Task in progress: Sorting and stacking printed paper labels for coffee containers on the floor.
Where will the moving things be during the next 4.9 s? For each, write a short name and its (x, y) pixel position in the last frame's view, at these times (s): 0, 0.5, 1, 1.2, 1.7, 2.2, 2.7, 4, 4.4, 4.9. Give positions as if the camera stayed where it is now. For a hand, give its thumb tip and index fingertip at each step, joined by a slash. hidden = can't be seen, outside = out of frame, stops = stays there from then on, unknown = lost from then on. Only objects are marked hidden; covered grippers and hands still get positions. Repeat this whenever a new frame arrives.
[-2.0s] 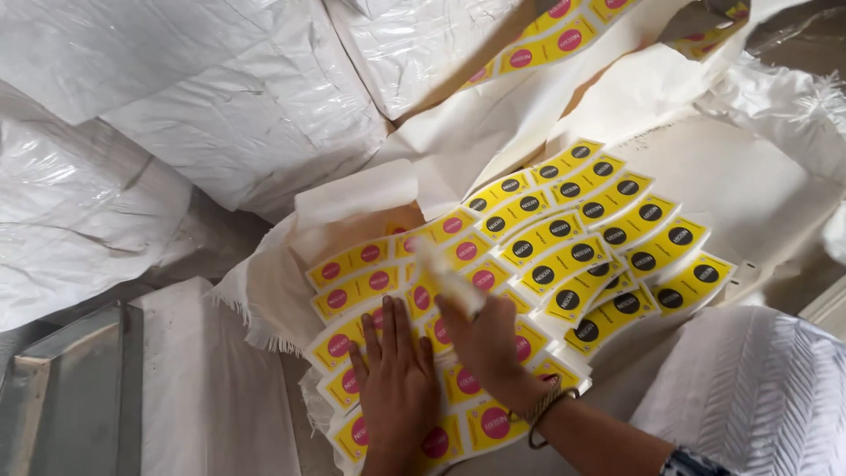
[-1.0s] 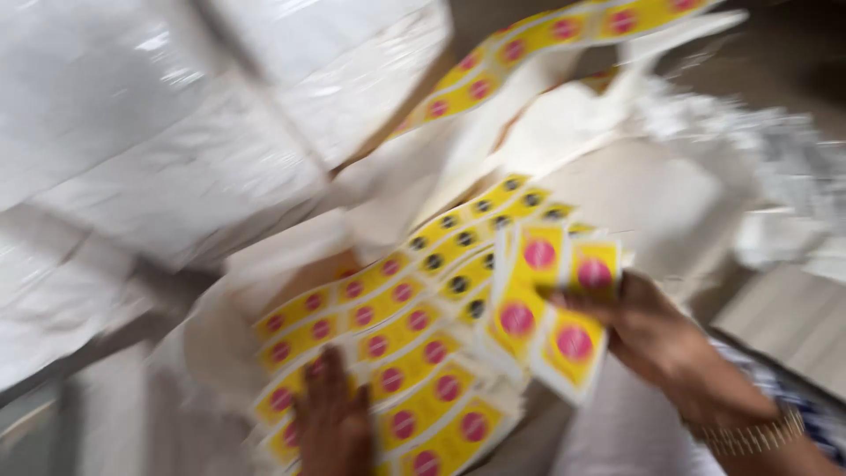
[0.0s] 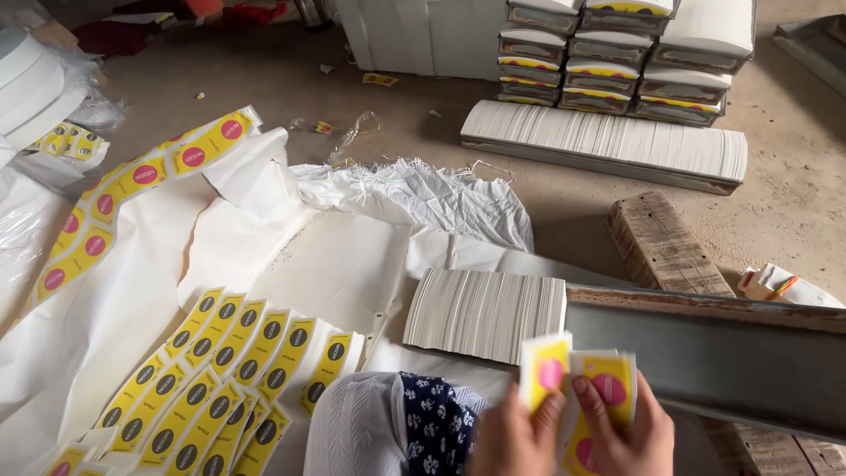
bundle of yellow labels with pink dots: (579, 397) (531, 403) (527, 408) (524, 417) outside outside outside outside outside (601, 320)
left hand: (551, 390)/(539, 375) (498, 379)/(507, 389) (510, 395)/(500, 402) (505, 407)/(487, 389) outside outside outside outside/(248, 467) outside (480, 322)/(469, 287)
right hand: (581, 385)/(595, 369) (560, 383)/(546, 375) (577, 374)/(541, 373) (540, 425)/(524, 386) outside/(291, 464) outside/(326, 464) outside/(318, 460) outside/(318, 469) outside/(316, 473) (602, 325)/(611, 316)

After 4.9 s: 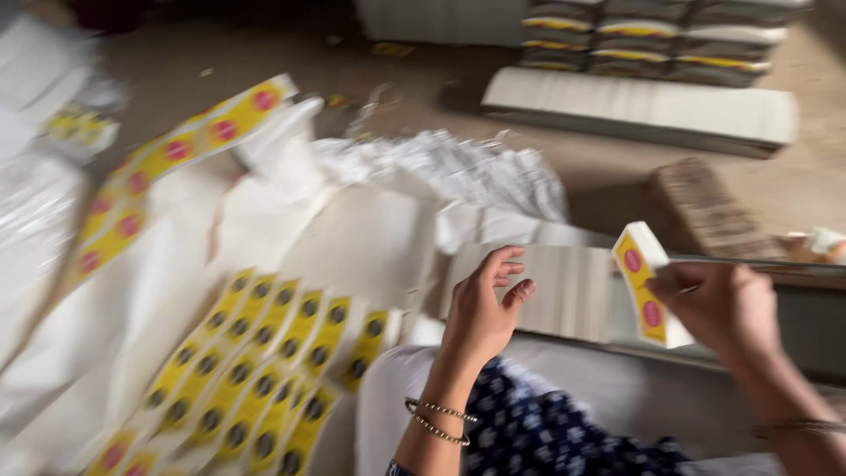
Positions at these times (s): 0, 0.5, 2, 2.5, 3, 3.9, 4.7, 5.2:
bundle of yellow labels with pink dots: (648, 286) (618, 288) hidden hidden hidden hidden hidden hidden
bundle of yellow labels with pink dots: hidden hidden outside outside outside outside (334, 470) (648, 335)
left hand: (534, 284)/(521, 251) (612, 300)/(600, 264) outside outside outside outside outside/(314, 445) (616, 330)/(580, 312)
right hand: (650, 291)/(657, 283) (621, 280)/(631, 275) unknown

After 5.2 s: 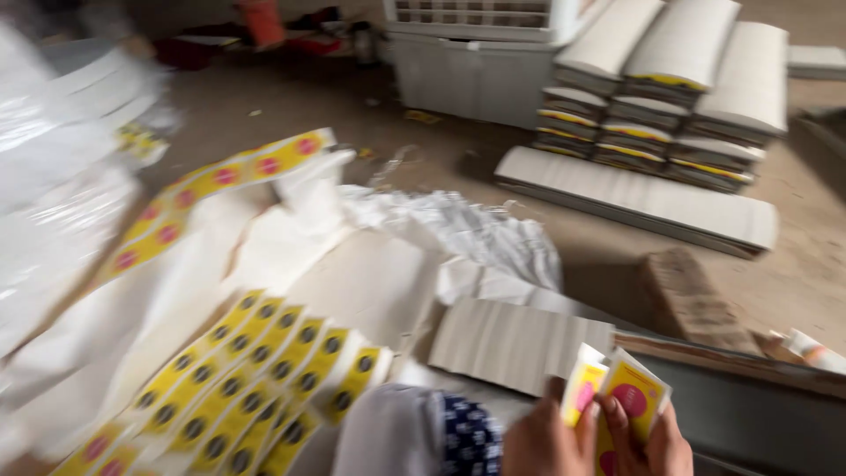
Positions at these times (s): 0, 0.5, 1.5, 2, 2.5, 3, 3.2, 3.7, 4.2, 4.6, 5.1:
bundle of yellow labels with pink dots: (615, 407) (588, 413) (541, 412) (556, 412) (382, 462) (334, 473) (336, 473) outside outside outside (336, 475)
left hand: (587, 399)/(555, 377) (568, 395)/(553, 389) (467, 368)/(476, 366) (550, 398)/(532, 378) outside/(374, 450) outside/(285, 456) outside/(274, 456) outside/(308, 423) outside/(338, 450) outside/(319, 420) outside/(282, 452)
right hand: (619, 405)/(632, 391) (592, 411)/(617, 405) (617, 412)/(599, 410) (582, 416)/(556, 408) outside/(388, 419) outside/(360, 437) outside/(367, 436) (399, 439)/(374, 422) outside/(363, 442) outside/(358, 437) outside/(355, 441)

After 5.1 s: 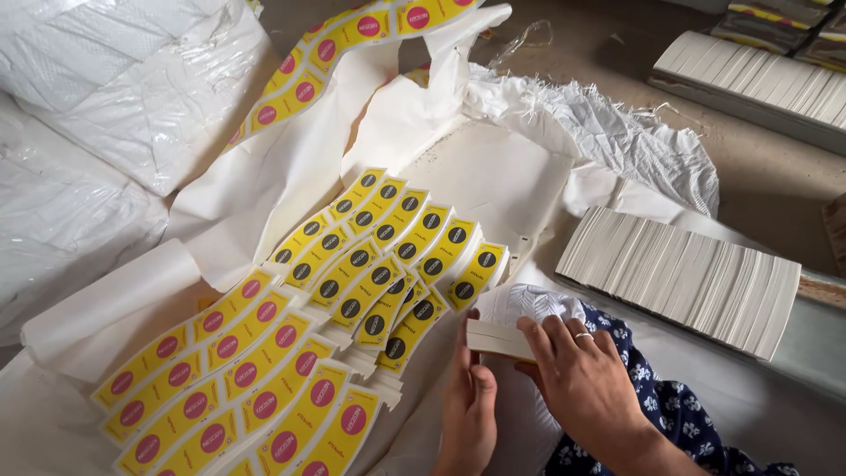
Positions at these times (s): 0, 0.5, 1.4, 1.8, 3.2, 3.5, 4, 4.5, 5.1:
bundle of yellow labels with pink dots: (505, 342) (583, 337) (810, 306) (820, 304) hidden hidden hidden hidden hidden
bundle of yellow labels with pink dots: (320, 430) hidden hidden hidden (347, 396) (332, 392) (341, 363) (348, 376) (345, 353)
stack of yellow labels with pink dots: hidden hidden hidden hidden outside outside outside outside (243, 474)
left hand: (465, 357)/(449, 313) (532, 328)/(546, 292) (830, 321)/(831, 263) (830, 365)/outside (377, 422)/(338, 328) (357, 425)/(296, 323) (382, 390)/(308, 309) (276, 393)/(263, 386) (278, 413)/(251, 390)
right hand: (524, 365)/(524, 317) (604, 364)/(600, 323) (802, 298)/(812, 302) (833, 293)/(839, 290) (666, 284)/(659, 303) (625, 310)/(593, 308) (394, 360)/(365, 346) (363, 365)/(358, 341) (328, 360)/(340, 339)

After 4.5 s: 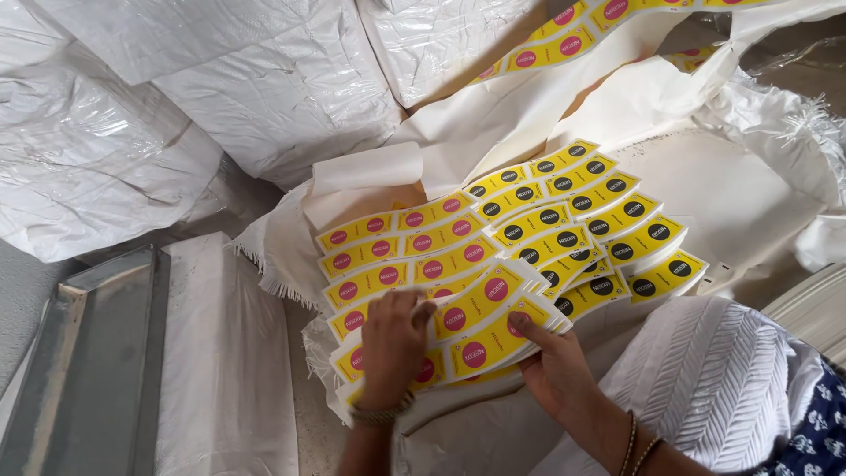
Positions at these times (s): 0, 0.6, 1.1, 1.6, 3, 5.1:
bundle of yellow labels with pink dots: (492, 321) (496, 300) (519, 266) (700, 382) (769, 422) (700, 383)
stack of yellow labels with pink dots: (383, 357) (387, 353) (395, 335) (391, 334) (472, 314) (472, 314)
left hand: (433, 304)/(421, 294) (429, 321)/(412, 292) (429, 318)/(415, 288) (440, 333)/(424, 297) (764, 428)/(755, 402) (608, 440)/(607, 391)
right hand: (517, 316)/(513, 295) (485, 298)/(496, 287) (511, 276)/(506, 261) (722, 374)/(706, 358) (796, 449)/(805, 430) (738, 419)/(767, 379)

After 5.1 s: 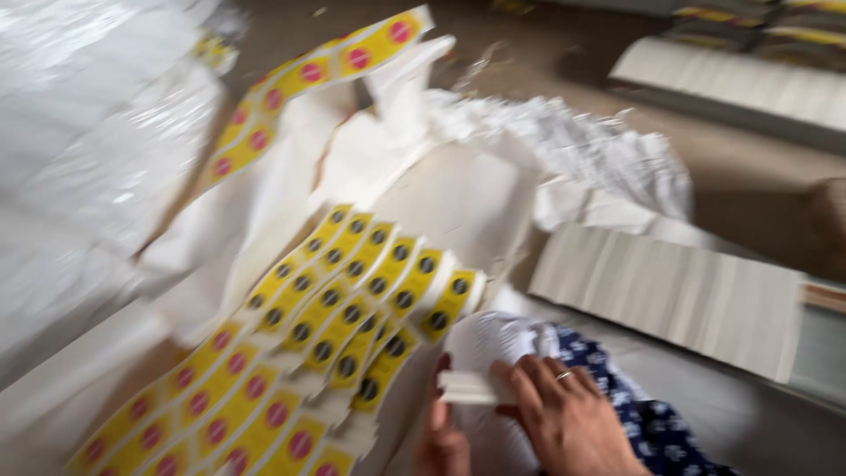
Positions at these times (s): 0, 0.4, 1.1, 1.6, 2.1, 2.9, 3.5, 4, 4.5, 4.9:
bundle of yellow labels with pink dots: (476, 389) (480, 395) (522, 389) (507, 389) (701, 344) (821, 323) (824, 324) hidden hidden hidden
left hand: outside/(430, 428) (421, 450)/(399, 400) (534, 398)/(478, 321) (468, 403)/(477, 352) (589, 345)/(588, 282) (832, 371)/(828, 295) (835, 386)/(841, 305) (715, 189)/(718, 159) (729, 474)/(736, 462) (686, 408)/(691, 405)
right hand: (498, 415)/(502, 368) (510, 410)/(502, 357) (594, 358)/(541, 340) (544, 414)/(532, 359) (697, 351)/(696, 327) outside/(842, 312) (826, 308)/(835, 297) outside (736, 352)/(736, 312) (736, 376)/(733, 320)

